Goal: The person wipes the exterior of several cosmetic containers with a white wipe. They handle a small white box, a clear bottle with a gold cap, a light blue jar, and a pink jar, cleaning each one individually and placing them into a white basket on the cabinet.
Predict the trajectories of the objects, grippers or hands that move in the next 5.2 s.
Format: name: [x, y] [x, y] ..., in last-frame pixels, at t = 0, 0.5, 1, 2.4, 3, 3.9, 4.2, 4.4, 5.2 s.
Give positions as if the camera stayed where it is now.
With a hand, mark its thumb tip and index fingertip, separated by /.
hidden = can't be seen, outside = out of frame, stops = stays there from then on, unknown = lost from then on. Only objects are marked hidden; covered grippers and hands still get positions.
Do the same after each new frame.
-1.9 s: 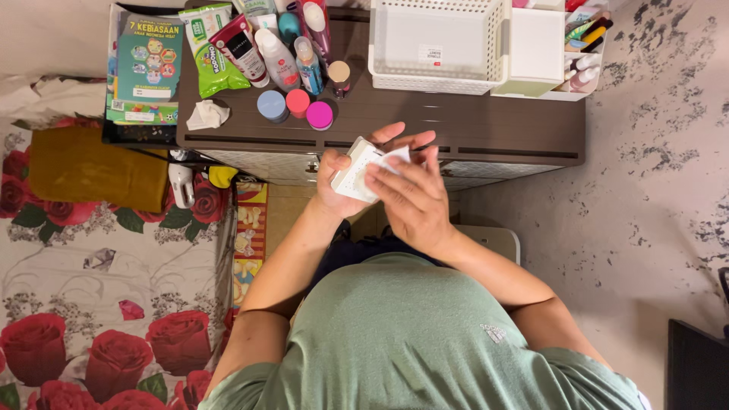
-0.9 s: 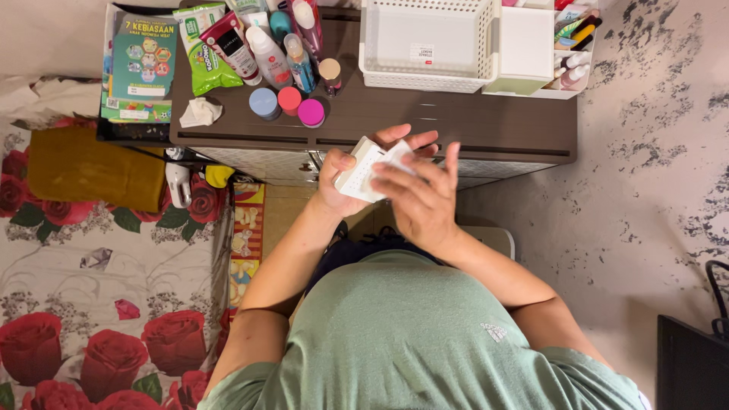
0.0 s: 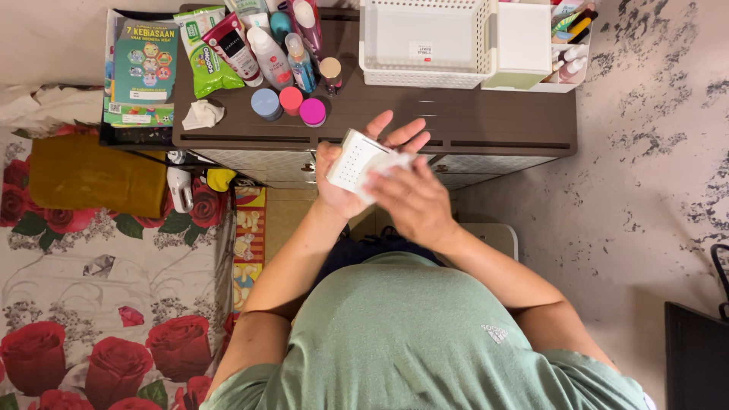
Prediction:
small white box: [355, 162] [337, 164] hidden [273, 200] [268, 228] [273, 235] [280, 231] [285, 209] [304, 197]
white wet wipe: [385, 172] [358, 141] [326, 143] [303, 178] [298, 203] [310, 210] [328, 211] [350, 218] [326, 219]
left hand: [335, 145]/[395, 107] [329, 142]/[382, 112] [315, 130]/[348, 132] [271, 211]/[281, 173] [275, 245]/[277, 209] [290, 251]/[284, 224] [293, 244]/[291, 217] [282, 227]/[289, 177] [266, 174]/[339, 154]
right hand: [386, 194]/[366, 184] [348, 190]/[350, 154] [340, 177]/[327, 148] [305, 210]/[296, 197] [315, 219]/[303, 212] [322, 219]/[316, 211] [339, 214]/[335, 204] [372, 207]/[352, 193] [312, 203]/[306, 195]

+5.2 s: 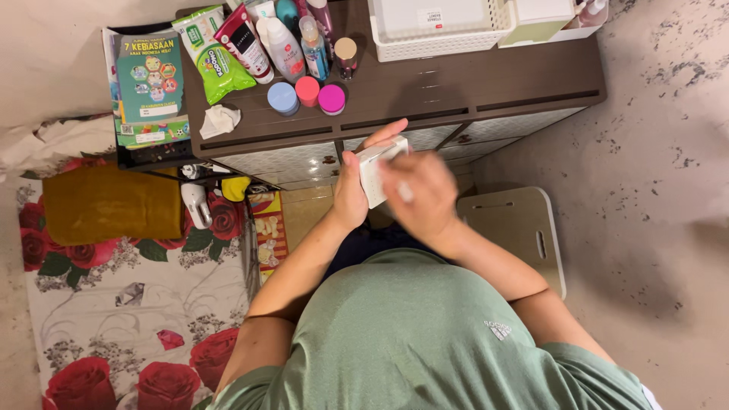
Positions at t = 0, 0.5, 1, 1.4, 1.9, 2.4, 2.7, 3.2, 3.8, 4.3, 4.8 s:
small white box: [377, 171] [366, 80] outside outside outside outside stops
white wet wipe: [403, 189] [364, 145] [473, 52] outside outside outside outside [304, 43] [211, 116] [192, 118] [192, 118]
green and white wipes pack: [214, 55] [214, 55] [214, 55] [214, 55] [214, 55] [214, 55] [214, 55] [214, 55] [214, 55] [201, 55] [189, 54]
left hand: [342, 151]/[401, 125] [327, 68]/[362, 55] [420, 10]/[429, 4] outside outside outside outside [286, 42]/[280, 32] [238, 128]/[223, 118] [196, 52]/[156, 56] [180, 36]/[157, 38]
right hand: [385, 176]/[383, 166] [373, 157]/[371, 144] [435, 61]/[453, 13] outside outside outside outside [307, 46]/[297, 21] [250, 125]/[236, 115] [272, 124]/[264, 111] [273, 123]/[267, 112]

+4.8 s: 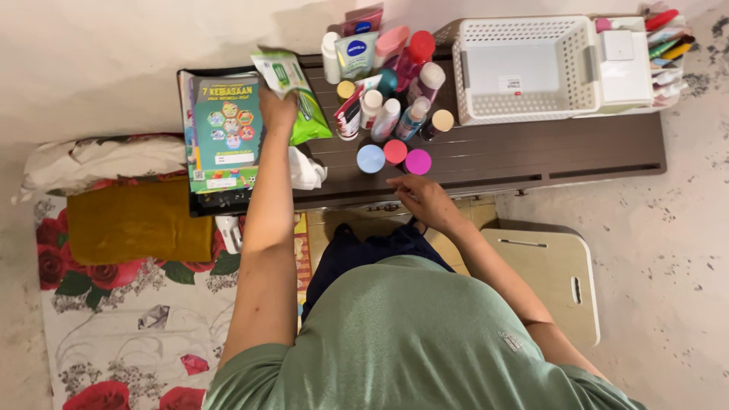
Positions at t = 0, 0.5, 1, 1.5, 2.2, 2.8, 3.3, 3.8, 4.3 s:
green and white wipes pack: [293, 96] [282, 102] [329, 155] [338, 151] [321, 135] [333, 132] [333, 133] [334, 140] [339, 147]
left hand: [296, 83]/[271, 81] [292, 122]/[280, 109] [339, 180]/[332, 159] [343, 181]/[336, 159] [304, 147]/[320, 140] [330, 168]/[335, 154] [322, 161]/[333, 149] [311, 156]/[322, 144] [317, 153]/[324, 139]
right hand: [397, 194]/[391, 181] [391, 171]/[383, 159] [340, 170]/[336, 148] [349, 170]/[355, 165] [352, 198]/[356, 192] [353, 169]/[362, 170] [351, 171]/[359, 168] [384, 149]/[388, 150] [357, 155]/[365, 154]

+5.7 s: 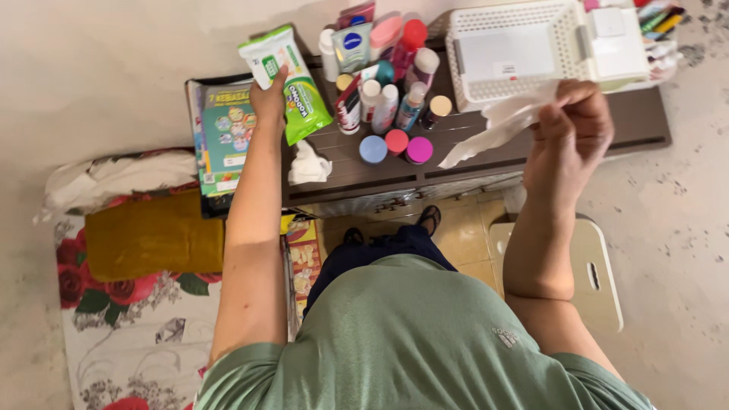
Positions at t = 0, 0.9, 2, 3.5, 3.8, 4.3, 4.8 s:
green and white wipes pack: [286, 85] [303, 88] stops
white wet wipe: [501, 123] [430, 137] [538, 134] [569, 112] [545, 124] [538, 126] [571, 125]
left hand: [286, 60]/[280, 59] [391, 137]/[404, 119] [502, 107]/[472, 113] [522, 81]/[520, 85] [498, 87]/[489, 95] [572, 164]/[565, 143] [480, 116]/[460, 85]
right hand: [548, 103]/[554, 107] [487, 101]/[480, 104] [592, 148]/[584, 113] [638, 96]/[617, 86] [621, 97]/[577, 95] [540, 132]/[522, 131] [586, 120]/[570, 111]

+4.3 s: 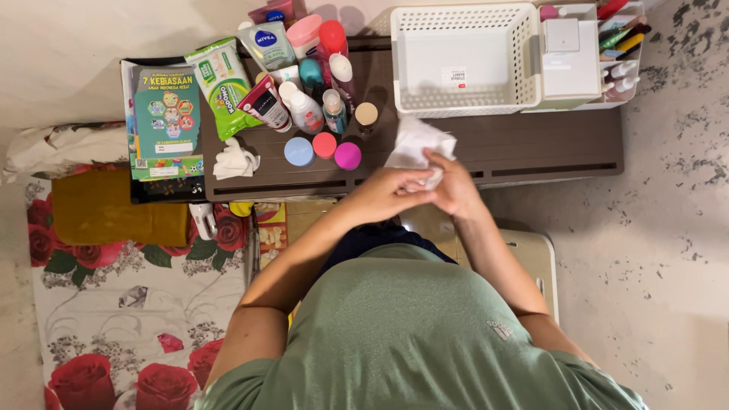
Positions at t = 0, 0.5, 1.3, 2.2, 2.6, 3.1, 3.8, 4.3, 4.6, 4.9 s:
white wet wipe: [419, 150] [460, 149] [474, 144] [432, 126] [474, 123] [408, 149] [422, 188] [412, 214] [397, 204] [405, 216]
clear bottle with gold cap: [366, 118] [366, 118] [383, 128] [395, 155] [388, 137] [397, 107] [404, 133] [392, 151] [384, 165] [339, 185]
left hand: [431, 199]/[435, 173] [375, 133]/[350, 101] [370, 118]/[378, 101] [411, 137]/[419, 124] [365, 114]/[402, 121] [381, 108]/[402, 96] [386, 139]/[416, 128] [366, 167]/[403, 151] [356, 189]/[393, 164] [304, 196]/[322, 171]
right hand: [433, 154]/[419, 150] [472, 145]/[462, 133] [495, 137]/[478, 125] [423, 134]/[419, 122] [488, 125]/[486, 98] [392, 173]/[398, 129] [412, 210]/[414, 168] [405, 234]/[402, 197] [396, 227]/[395, 188] [424, 216]/[398, 189]

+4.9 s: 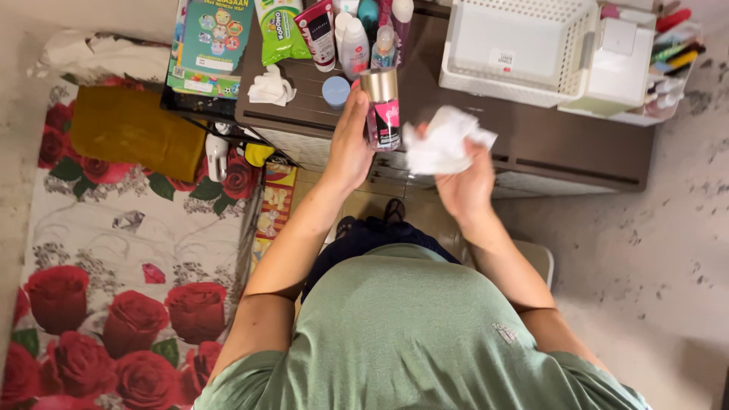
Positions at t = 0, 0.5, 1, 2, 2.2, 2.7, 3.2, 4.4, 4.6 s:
white wet wipe: [447, 141] [375, 182] [401, 171] [492, 177] [481, 183] [466, 183] [490, 143] [457, 168] [494, 150]
clear bottle with gold cap: [383, 109] [380, 126] [399, 144] [475, 155] [465, 149] [464, 140] [465, 142] [456, 134] [471, 162]
left hand: [358, 95]/[376, 81] [368, 118]/[389, 112] [382, 143]/[414, 130] [477, 152]/[480, 115] [476, 140]/[476, 115] [433, 131]/[483, 112] [451, 129]/[482, 110] [432, 122]/[470, 106] [465, 158]/[484, 132]
right hand: [468, 141]/[444, 116] [371, 212]/[377, 163] [402, 191]/[397, 167] [500, 178]/[483, 156] [477, 185]/[472, 169] [472, 193]/[465, 176] [475, 167]/[476, 143] [451, 189]/[449, 166] [475, 176]/[480, 150]

